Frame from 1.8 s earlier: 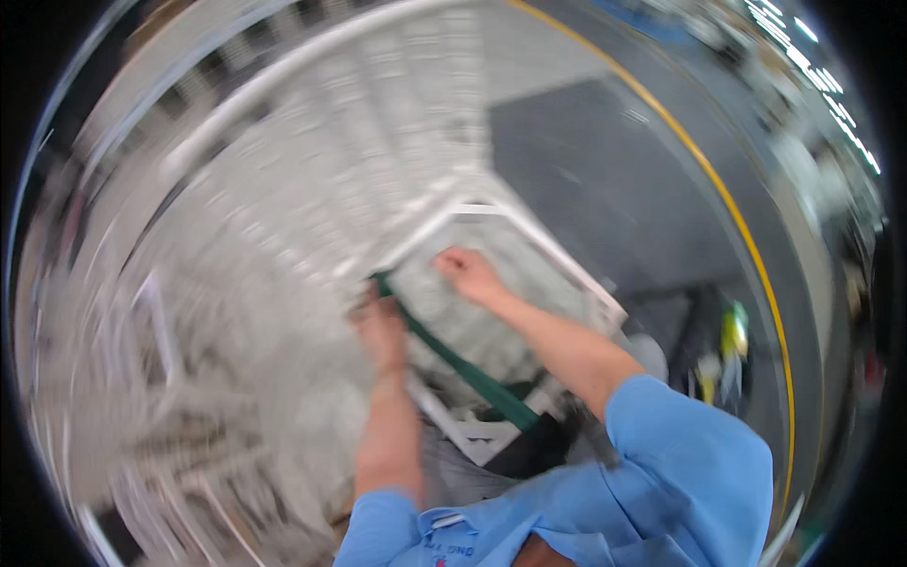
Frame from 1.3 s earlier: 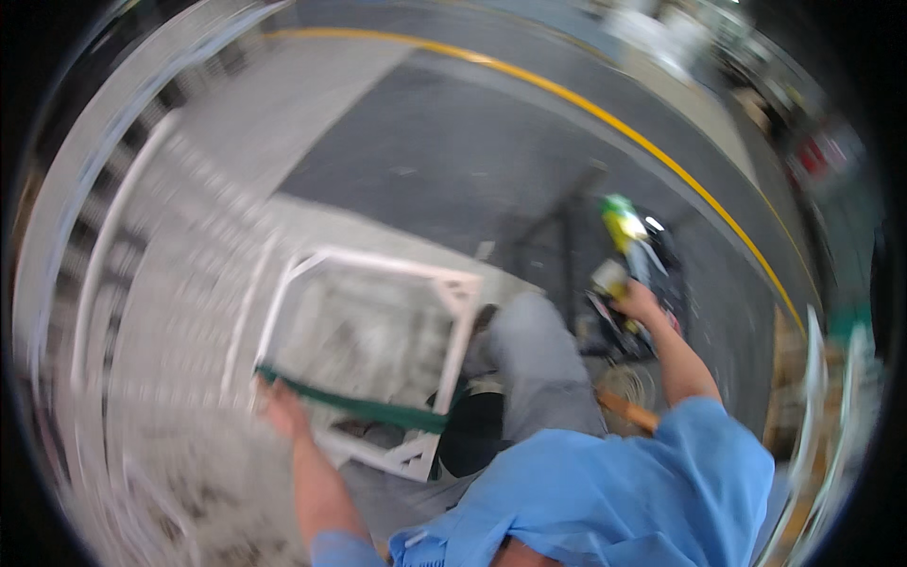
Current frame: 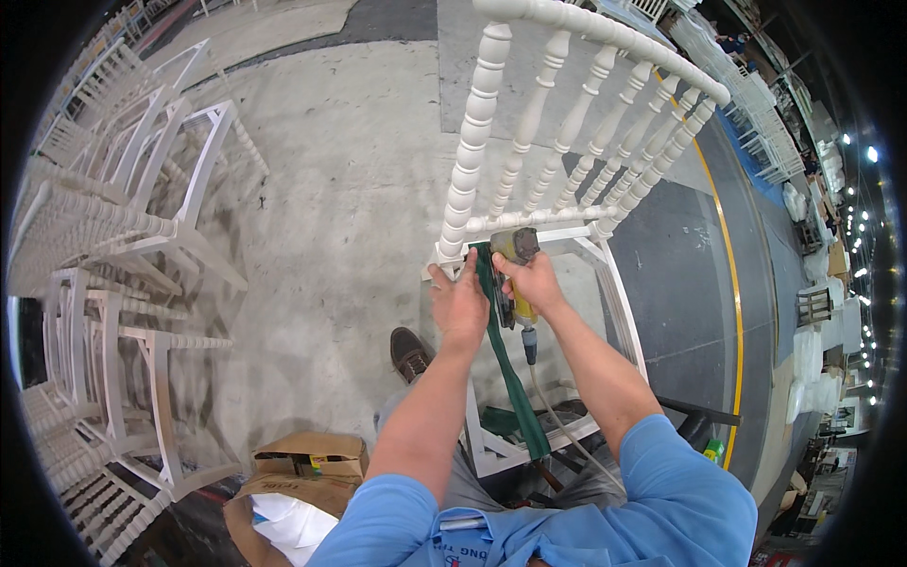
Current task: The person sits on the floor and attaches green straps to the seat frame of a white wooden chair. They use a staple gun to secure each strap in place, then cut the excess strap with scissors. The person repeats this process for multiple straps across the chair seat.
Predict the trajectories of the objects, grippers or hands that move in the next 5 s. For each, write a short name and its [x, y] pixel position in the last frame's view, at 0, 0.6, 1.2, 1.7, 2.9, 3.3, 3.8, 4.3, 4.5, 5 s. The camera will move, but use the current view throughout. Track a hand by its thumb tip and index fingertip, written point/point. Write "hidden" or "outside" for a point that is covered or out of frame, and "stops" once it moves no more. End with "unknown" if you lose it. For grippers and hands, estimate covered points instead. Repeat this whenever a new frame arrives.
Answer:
yellow pneumatic staple gun: [519, 276] [514, 275] [515, 277] [548, 285] [663, 506] stops
green webbing strap: [507, 369] [508, 362] [507, 362] [499, 358] [506, 383] [503, 362] [515, 346] [511, 321] [500, 306] [495, 313]
left hand: [473, 280]/[473, 252] [473, 284]/[474, 257] [471, 282]/[472, 259] [468, 277]/[469, 258] [521, 430]/[532, 432] [516, 430]/[528, 430] [524, 433]/[529, 430] [534, 431]/[536, 402] [527, 424]/[540, 388] [525, 424]/[539, 390]
right hand: [493, 254]/[498, 263] [488, 258]/[492, 265] [489, 260]/[494, 268] [535, 270]/[536, 275] [681, 495]/[685, 494] [681, 465]/[684, 453] [525, 428]/[520, 432] [497, 420]/[502, 413] [495, 415]/[501, 403] [520, 389]/[497, 394]

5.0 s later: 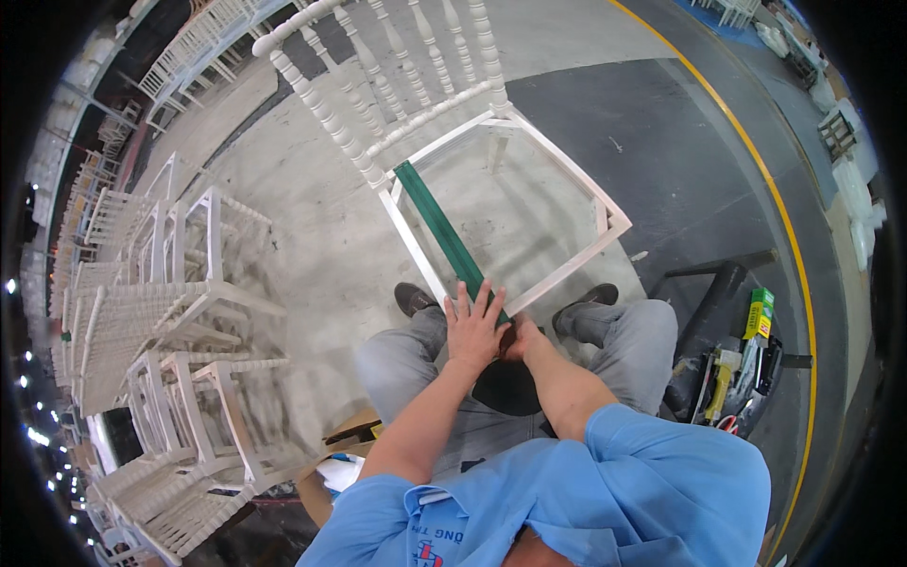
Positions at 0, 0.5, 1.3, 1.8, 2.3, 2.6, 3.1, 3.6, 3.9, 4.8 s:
yellow pneumatic staple gun: [720, 380] [720, 380] [720, 380] [720, 380] [720, 380] [724, 382] [632, 328] [543, 323] [535, 325] [616, 328]
green webbing strap: [445, 234] [456, 230] [448, 235] [451, 228] [475, 236] [463, 236] [442, 241] [431, 242] [431, 241] [444, 244]
left hand: [513, 323]/[509, 285] [466, 309]/[462, 288] [486, 315]/[485, 326] [474, 290]/[481, 300] [485, 274]/[493, 283] [478, 284]/[486, 290] [493, 289]/[502, 292] [495, 290]/[504, 291] [496, 291]/[505, 290] [492, 355]/[485, 339]
right hand: [509, 295]/[488, 307] [504, 287]/[490, 293] [476, 284]/[472, 296] [475, 282]/[465, 291] [716, 357]/[721, 355] [717, 391]/[725, 385] [617, 325]/[623, 316] [520, 327]/[531, 324] [513, 332]/[526, 323] [600, 327]/[602, 325]

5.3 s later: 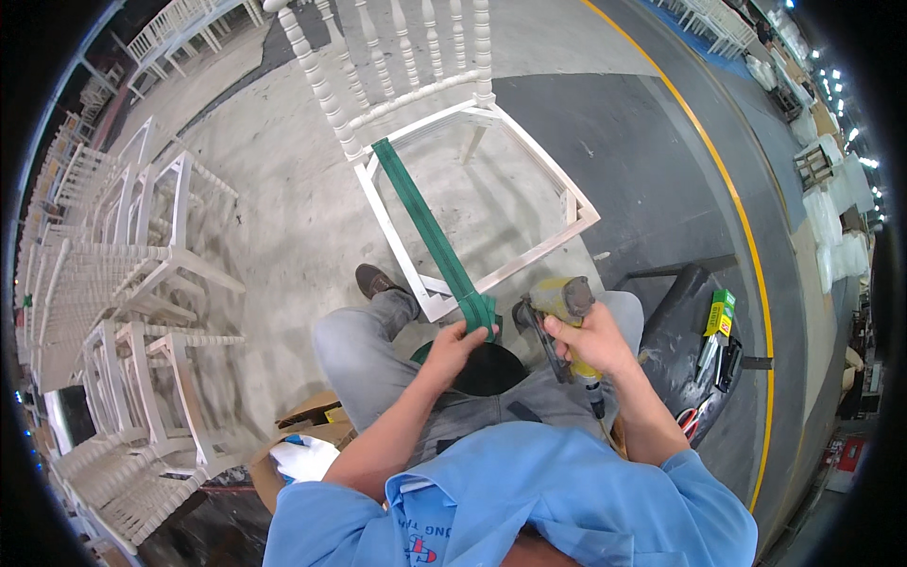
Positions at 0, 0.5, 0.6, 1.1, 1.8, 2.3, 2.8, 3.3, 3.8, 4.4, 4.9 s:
yellow pneumatic staple gun: [564, 320] [499, 297] [492, 294] [477, 298] [710, 325] [681, 380] [678, 369] stops
red and white handled scissors: [692, 418] [692, 418] [692, 418] [692, 418] [692, 418] [692, 418] [693, 414] [618, 334] [459, 325] [653, 300] [692, 409]
green webbing strap: [425, 224] [416, 215] [411, 214] [410, 211] [405, 219] [415, 224] [398, 232] [394, 234] [396, 237] [380, 249] [380, 249]
green webbing strap: hidden hidden hidden hidden hidden hidden hidden hidden hidden [497, 308] [481, 323]
left hand: [482, 322]/[490, 320] [445, 259]/[457, 266] [444, 259]/[457, 267] [442, 257]/[457, 265] [457, 302]/[463, 307] [449, 276]/[465, 289] [431, 302]/[441, 310] [397, 306]/[410, 304] [397, 320]/[411, 315] [491, 323]/[493, 303] [472, 334]/[465, 318]
right hand: [543, 318]/[545, 319] [480, 298]/[489, 303] [478, 298]/[488, 302] [468, 304]/[481, 302] [699, 305]/[696, 310] [669, 358]/[665, 372] [680, 427]/[702, 411] [605, 346]/[617, 309] [476, 335]/[463, 312] [636, 306]/[656, 295] [694, 394]/[706, 389]

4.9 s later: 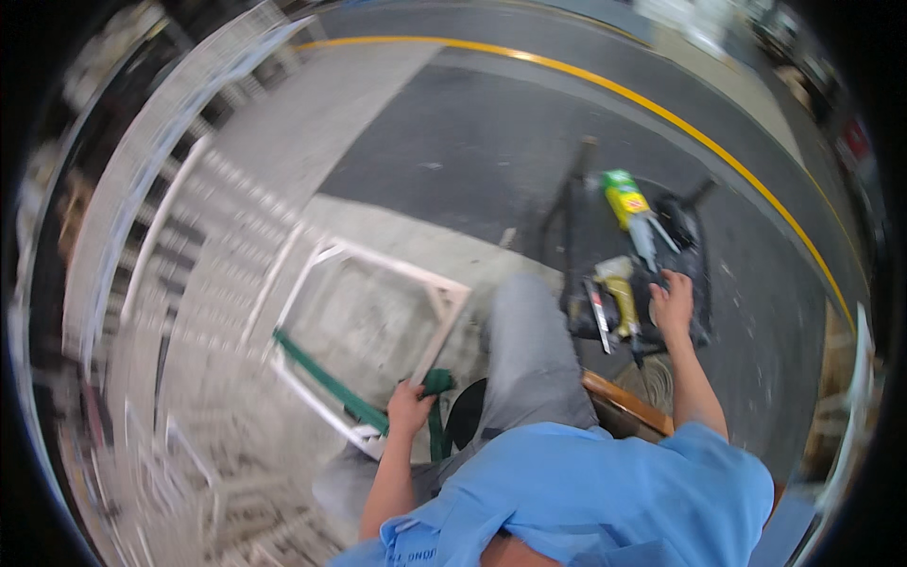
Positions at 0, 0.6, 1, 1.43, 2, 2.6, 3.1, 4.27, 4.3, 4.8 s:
green webbing strap: [434, 386] [423, 373] [392, 355] [430, 364] [414, 370] [400, 332] [402, 328] [401, 339] [398, 339] [397, 330]
left hand: [432, 398]/[420, 391] [417, 379]/[413, 372] [330, 349]/[333, 340] [404, 363]/[407, 357] [386, 364]/[385, 362] [340, 306]/[340, 305] [330, 285]/[330, 286] [337, 304]/[325, 290] stops
right hand: [649, 283]/[657, 268] [438, 364]/[429, 357] [457, 377]/[448, 364] [411, 347]/[412, 344] [400, 352]/[394, 346] [431, 359]/[419, 344] [349, 297]/[337, 281] [544, 268]/[547, 263] [579, 269]/[585, 262] [603, 293]/[602, 268]

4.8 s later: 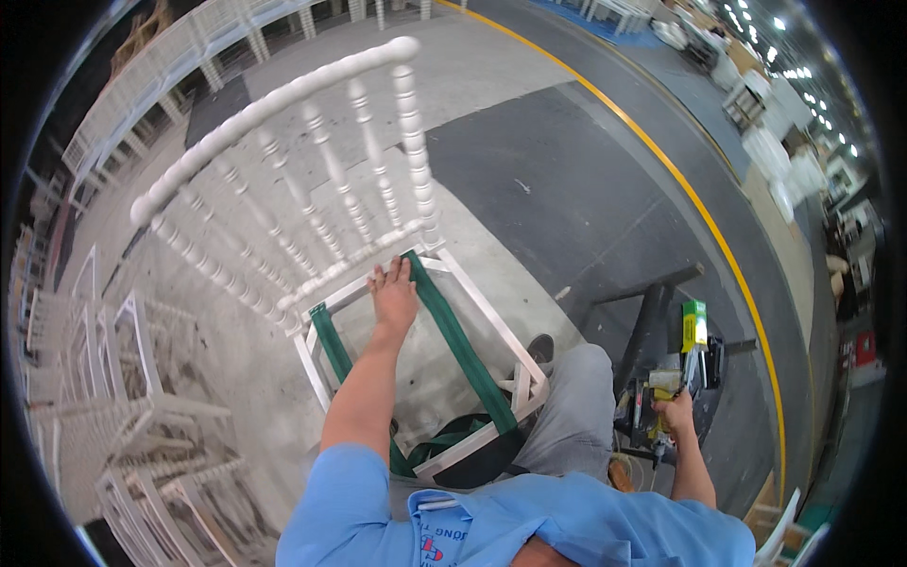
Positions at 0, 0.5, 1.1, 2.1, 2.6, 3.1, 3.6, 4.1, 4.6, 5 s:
yellow pneumatic staple gun: [663, 401] [480, 285] [440, 274] [432, 274] [436, 274] [465, 273] [695, 368] [657, 392] [669, 395] [669, 395]
green webbing strap: [461, 344] [467, 341] [471, 344] [476, 340] [477, 338] [468, 332] [451, 348] [445, 349] [445, 342] [446, 319]
left hand: [414, 283]/[406, 256] [422, 283]/[413, 258] [425, 283]/[418, 259] [439, 295]/[440, 295] [443, 295]/[442, 296] [463, 316]/[470, 315] [480, 405]/[497, 405] [470, 398]/[488, 394] [478, 387]/[495, 386] [509, 399]/[495, 397]
right hand: [654, 404]/[663, 383] [468, 269]/[473, 268] [419, 261]/[427, 264] [413, 266]/[421, 270] [416, 263]/[425, 270] [445, 258]/[453, 258] [682, 339]/[679, 339] [658, 379]/[668, 384] [578, 369]/[577, 371] [488, 392]/[495, 393]

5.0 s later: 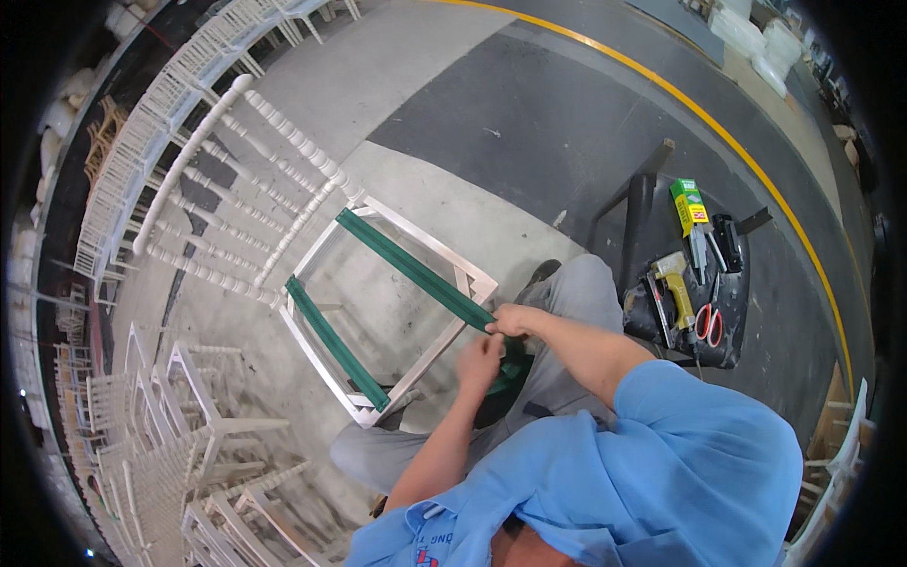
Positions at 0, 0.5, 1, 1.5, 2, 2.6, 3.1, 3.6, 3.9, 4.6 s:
yellow pneumatic staple gun: [673, 288] [673, 288] [673, 288] [673, 288] [673, 288] [673, 288] [673, 288] [673, 298] [684, 295] [488, 290]
green webbing strap: [418, 272] [411, 272] [405, 272] [406, 282] [402, 294] [397, 303] [403, 284] [410, 261] [416, 255] [417, 248]
left hand: [496, 331]/[487, 334] [479, 319]/[454, 330] [482, 314]/[457, 330] [481, 327]/[459, 332] [483, 334]/[461, 333] [467, 329]/[477, 341] [461, 294]/[469, 301] [457, 267]/[464, 265] [467, 280]/[469, 278] [474, 276]/[475, 280]
right hand: [481, 331]/[492, 331] [478, 326]/[487, 329] [488, 303]/[470, 312] [488, 297]/[470, 302] [488, 292]/[471, 296] [485, 308]/[470, 309] [458, 319]/[448, 328] [660, 293]/[670, 279] [675, 297]/[679, 277] [477, 301]/[483, 296]

